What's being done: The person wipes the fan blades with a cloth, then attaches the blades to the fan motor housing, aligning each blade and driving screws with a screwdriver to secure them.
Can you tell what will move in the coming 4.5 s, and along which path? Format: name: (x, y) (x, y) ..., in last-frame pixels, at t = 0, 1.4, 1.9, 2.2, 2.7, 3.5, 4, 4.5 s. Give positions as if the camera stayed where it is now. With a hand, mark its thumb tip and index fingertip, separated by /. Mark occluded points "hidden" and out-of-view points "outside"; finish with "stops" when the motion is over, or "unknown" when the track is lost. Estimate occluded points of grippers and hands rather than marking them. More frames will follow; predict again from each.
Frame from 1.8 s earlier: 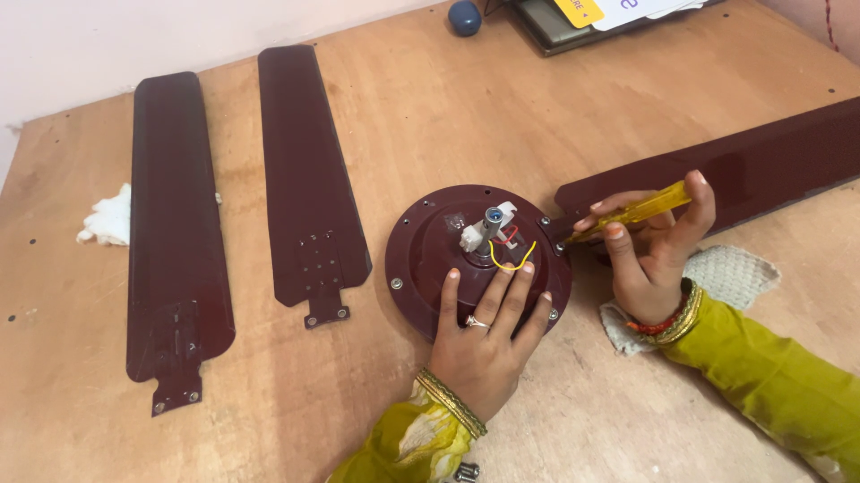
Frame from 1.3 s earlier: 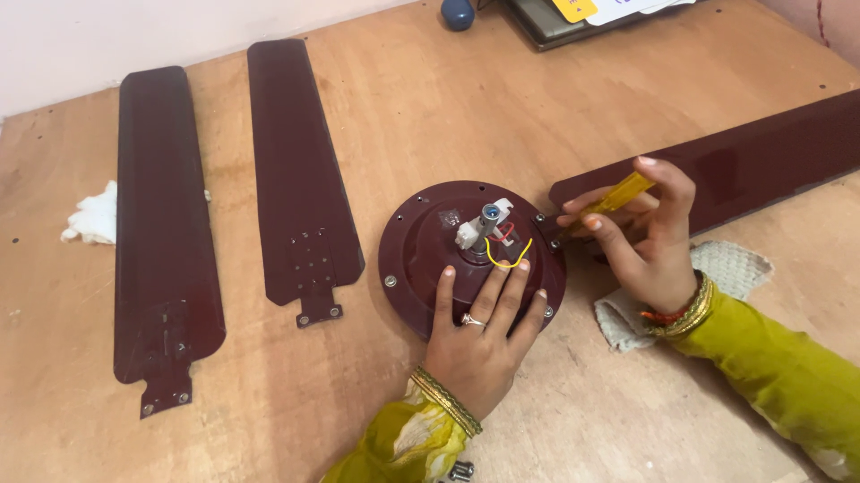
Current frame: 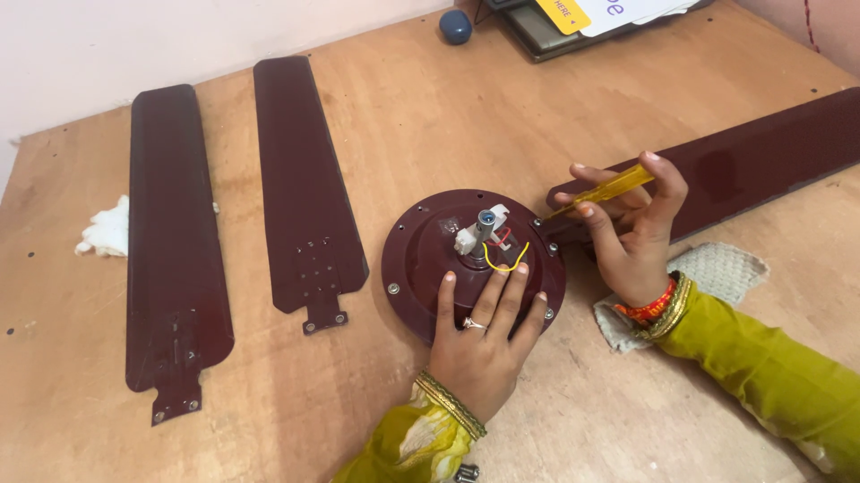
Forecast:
yellow-handled screwdriver: (611, 188) (594, 193) (605, 185) (613, 184) (609, 183) (603, 194) stops
right hand: (586, 205)/(637, 158) (580, 204)/(619, 156) (588, 203)/(648, 141) (592, 202)/(659, 151) (591, 200)/(646, 151) (581, 209)/(638, 153) (571, 212)/(630, 163) (588, 210)/(642, 149)

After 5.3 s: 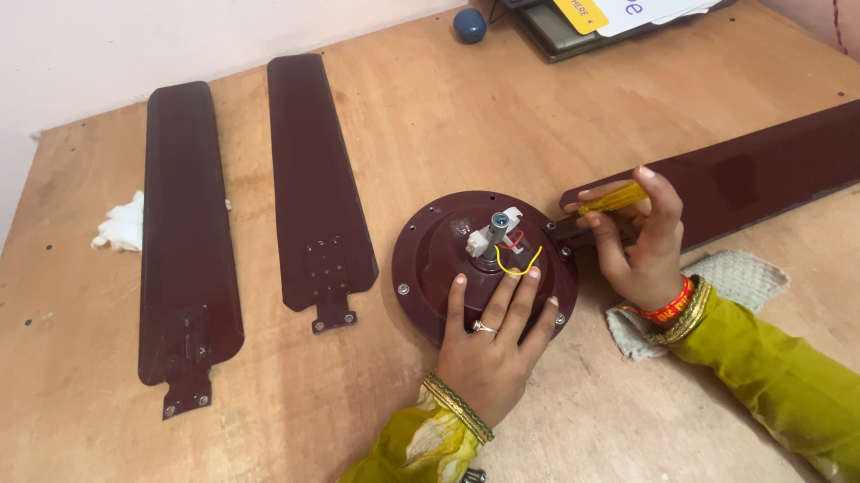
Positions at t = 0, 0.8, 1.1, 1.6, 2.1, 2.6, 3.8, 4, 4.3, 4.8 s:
yellow-handled screwdriver: (611, 201) (621, 187) (618, 189) (628, 196) (632, 189) (620, 193) (628, 193) (627, 188) (617, 192) (621, 198)
right hand: (596, 210)/(639, 163) (599, 206)/(652, 148) (596, 208)/(651, 152) (594, 207)/(663, 160) (605, 206)/(690, 156) (594, 209)/(647, 164) (603, 208)/(666, 159) (599, 207)/(657, 158) (591, 205)/(637, 161) (592, 204)/(646, 169)

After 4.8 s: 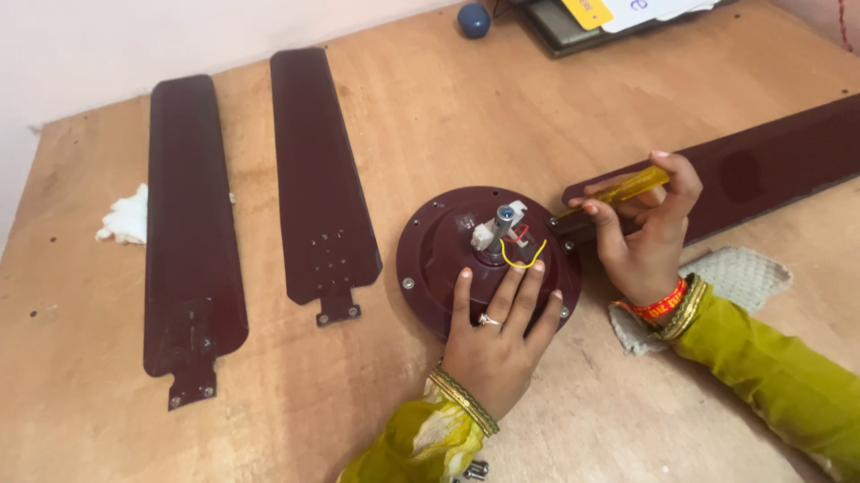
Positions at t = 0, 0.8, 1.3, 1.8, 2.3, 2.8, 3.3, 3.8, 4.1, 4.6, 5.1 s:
yellow-handled screwdriver: (625, 189) (635, 190) (634, 182) (620, 182) (634, 174) (618, 180) (619, 187) (631, 188) (619, 182) (589, 178) (600, 183)
right hand: (596, 196)/(650, 160) (603, 201)/(672, 155) (601, 198)/(679, 144) (589, 198)/(647, 145) (604, 190)/(674, 136) (589, 195)/(640, 147) (582, 195)/(652, 150) (599, 198)/(678, 147) (591, 198)/(649, 131) (568, 190)/(598, 138) (575, 190)/(613, 144)

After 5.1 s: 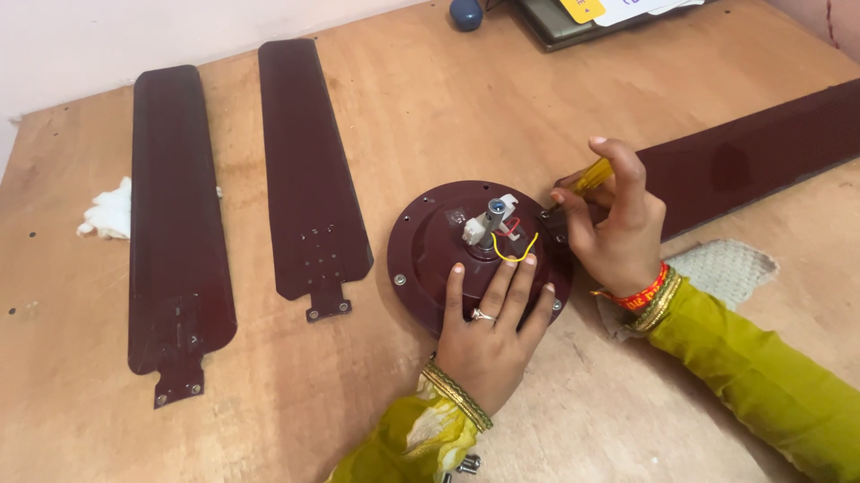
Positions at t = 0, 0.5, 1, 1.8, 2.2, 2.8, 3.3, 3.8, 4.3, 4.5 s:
yellow-handled screwdriver: (589, 178) (571, 295) (535, 339) (470, 426) (471, 425) (466, 425) (470, 429) (468, 436) (467, 432) (487, 435)
maroon fan blade: (310, 174) (310, 174) (310, 174) (312, 178) (310, 178) (306, 181) (306, 164) (343, 145) (352, 138) (357, 137)
left hand: (528, 328)/(544, 288) (530, 366)/(527, 340) (342, 258)/(268, 225) (372, 272)/(333, 236) (369, 279)/(344, 242) (338, 325)/(329, 266) (339, 268)/(277, 233) (352, 227)/(358, 201) (391, 211)/(391, 191) (398, 207)/(409, 191)
right hand: (565, 186)/(601, 140) (560, 297)/(560, 285) (517, 326)/(515, 303) (466, 402)/(427, 369) (471, 408)/(439, 372) (470, 405)/(441, 378) (470, 415)/(438, 384) (473, 417)/(436, 388) (476, 413)/(446, 388) (477, 401)/(449, 381)

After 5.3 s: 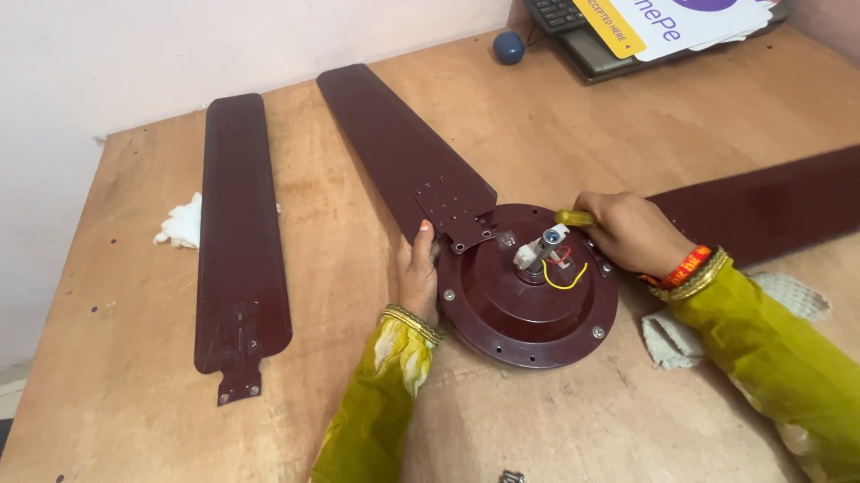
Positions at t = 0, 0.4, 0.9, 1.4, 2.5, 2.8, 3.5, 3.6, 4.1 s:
yellow-handled screwdriver: (580, 219) (592, 228) (597, 235) (595, 215) (517, 204) (511, 204) (508, 215) stops
round maroon fan motor housing: (528, 284) (528, 286) (539, 302) (543, 306) stops
maroon fan blade: (746, 213) (748, 235) (751, 228) (757, 235) (718, 236) stops
maroon fan blade: (406, 157) (402, 160) (401, 158) (403, 159) (373, 169) (372, 168) (374, 166) (374, 166) (362, 150)
left hand: (425, 224)/(433, 209) (423, 224)/(431, 209) (425, 223)/(433, 212) (435, 226)/(435, 212) (428, 231)/(406, 220) (429, 236)/(406, 223) (433, 237)/(407, 223) (433, 236)/(406, 222) (434, 236)/(401, 225)
right hand: (583, 226)/(580, 216) (593, 232)/(582, 226) (596, 242)/(583, 236) (595, 226)/(576, 213) (501, 223)/(498, 218) (499, 224)/(498, 216) (495, 237)/(486, 223) stops

